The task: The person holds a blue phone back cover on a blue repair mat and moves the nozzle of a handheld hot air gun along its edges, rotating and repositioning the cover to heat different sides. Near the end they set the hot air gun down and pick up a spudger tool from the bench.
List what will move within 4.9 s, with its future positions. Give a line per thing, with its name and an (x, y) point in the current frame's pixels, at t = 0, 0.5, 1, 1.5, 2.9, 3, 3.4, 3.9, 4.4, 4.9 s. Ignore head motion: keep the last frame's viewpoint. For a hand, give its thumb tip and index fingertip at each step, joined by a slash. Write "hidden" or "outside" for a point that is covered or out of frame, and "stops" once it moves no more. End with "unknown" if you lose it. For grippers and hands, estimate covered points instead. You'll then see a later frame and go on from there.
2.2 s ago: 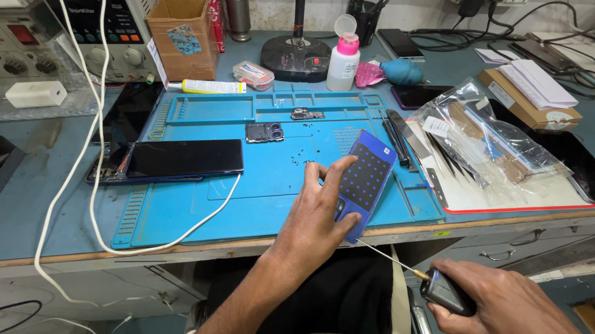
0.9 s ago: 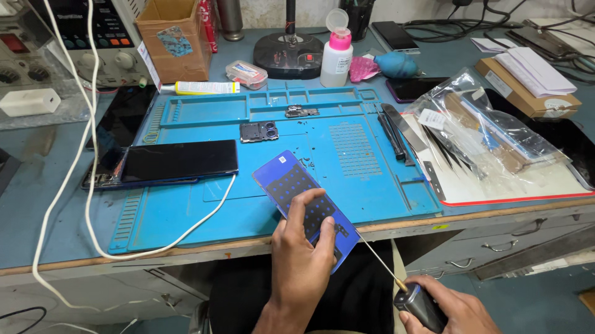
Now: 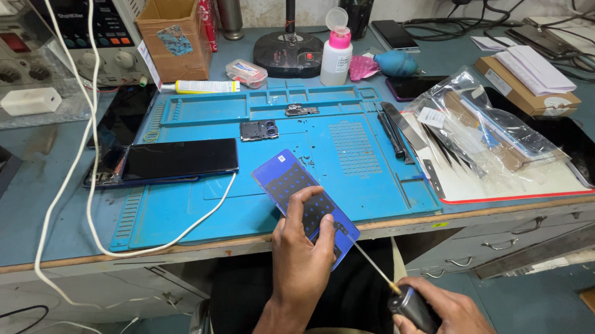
blue phone back cover: (306, 210) (306, 209) (307, 209) (306, 209) (306, 209) (305, 209) (305, 209) (305, 210) (306, 210) (311, 230)
black handheld tool with thin metal rod: (413, 308) (418, 301) (418, 299) (418, 297) (422, 307) (422, 307) (421, 309) (417, 312) (414, 316) (412, 302)
left hand: (330, 218)/(320, 187) (329, 217)/(320, 188) (330, 221)/(321, 192) (331, 211)/(323, 185) (328, 217)/(320, 194) (329, 217)/(321, 193) (328, 218)/(320, 196) (328, 218)/(321, 196) (329, 216)/(319, 194) (335, 237)/(319, 208)
right hand: (397, 318)/(401, 281) (401, 309)/(407, 270) (405, 309)/(408, 275) (405, 308)/(409, 269) (411, 318)/(412, 282) (408, 316)/(410, 281) (406, 320)/(409, 283) (401, 323)/(406, 287) (400, 326)/(405, 287) (398, 313)/(403, 275)

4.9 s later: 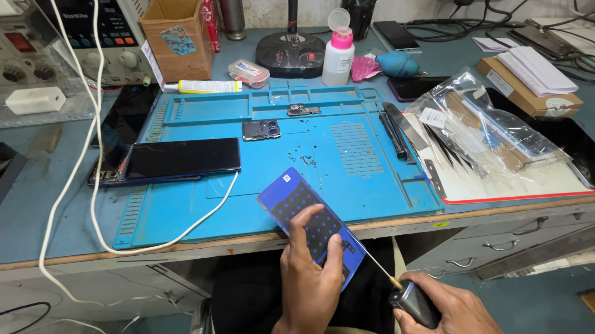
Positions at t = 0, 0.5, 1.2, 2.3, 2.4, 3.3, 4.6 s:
black handheld tool with thin metal rod: (413, 302) (408, 299) (412, 304) (407, 298) (406, 297) (400, 293) (397, 292)
right hand: (399, 314)/(404, 276) (396, 310)/(398, 276) (396, 313)/(401, 272) (393, 308)/(396, 273) (393, 309)/(398, 272) (385, 305)/(392, 265) (385, 304)/(390, 270)

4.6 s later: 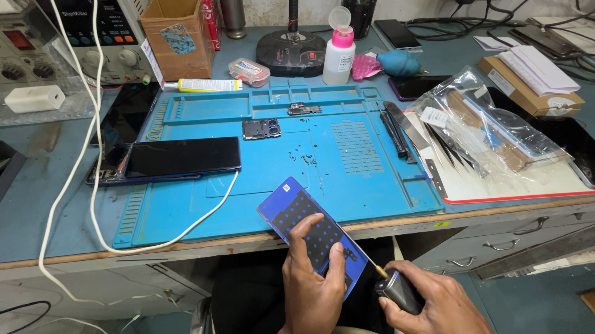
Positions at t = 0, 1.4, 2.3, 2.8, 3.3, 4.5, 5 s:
blue phone back cover: (312, 238) (313, 235) (331, 211) (331, 211) (332, 214) (339, 206) (335, 227)
black handheld tool with thin metal rod: (397, 291) (400, 294) (430, 291) (437, 294) (439, 292) (438, 294) (472, 281)
left hand: (338, 246)/(320, 216) (333, 246)/(300, 199) (355, 248)/(361, 240) (304, 186)/(306, 184) (329, 206)/(332, 161) (339, 226)/(353, 184) (324, 254)/(354, 233)
right hand: (385, 303)/(390, 270) (386, 304)/(390, 264) (419, 309)/(413, 266) (424, 311)/(421, 269) (418, 306)/(416, 267) (428, 310)/(431, 273) (452, 292)/(458, 262)

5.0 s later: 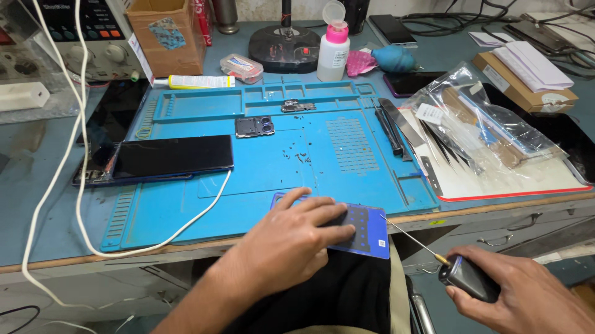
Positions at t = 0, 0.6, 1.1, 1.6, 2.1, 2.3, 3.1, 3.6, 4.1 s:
black handheld tool with thin metal rod: (467, 277) (476, 258) (478, 253) (470, 250) (486, 242) (482, 239) (480, 233) stops
left hand: (319, 253)/(349, 231) (327, 246)/(346, 230) stops
right hand: (447, 289)/(453, 258) (460, 275)/(466, 243) (462, 270)/(467, 239) (459, 268)/(461, 235) (478, 260)/(468, 219) (481, 259)/(471, 222) (486, 253)/(475, 228) (482, 252)/(469, 216) (470, 252)/(459, 219)

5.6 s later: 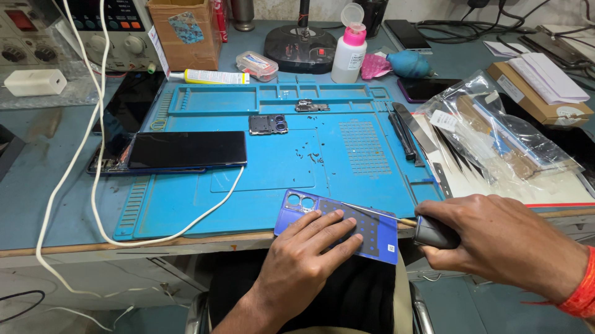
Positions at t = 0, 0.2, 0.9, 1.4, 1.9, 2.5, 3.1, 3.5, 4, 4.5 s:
black handheld tool with thin metal rod: (435, 232) (430, 230) (409, 223) (429, 228) (425, 228) (381, 215) (391, 218) (389, 217) (415, 221) (409, 221)
right hand: (423, 255)/(422, 218) (418, 252)/(419, 217) (395, 249)/(409, 217) (420, 251)/(419, 217) (414, 251)/(414, 216) (378, 237)/(386, 210) (384, 244)/(388, 211) (384, 243)/(391, 212) (400, 246)/(401, 209) (396, 249)/(398, 209)

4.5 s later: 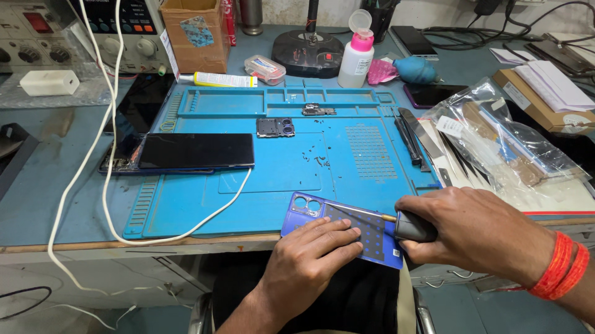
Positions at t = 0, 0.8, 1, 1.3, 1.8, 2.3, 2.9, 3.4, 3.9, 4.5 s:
black handheld tool with thin metal rod: (414, 226) (413, 227) (413, 226) (419, 228) (439, 235) (435, 237) (430, 235) (433, 237) (433, 237) (426, 235)
right hand: (400, 253)/(403, 214) (399, 252)/(404, 215) (403, 251)/(402, 213) (405, 252)/(409, 215) (428, 256)/(426, 217) (423, 260)/(422, 226) (419, 259)/(419, 226) (421, 259)/(420, 227) (421, 259)/(421, 225) (411, 258)/(411, 222)

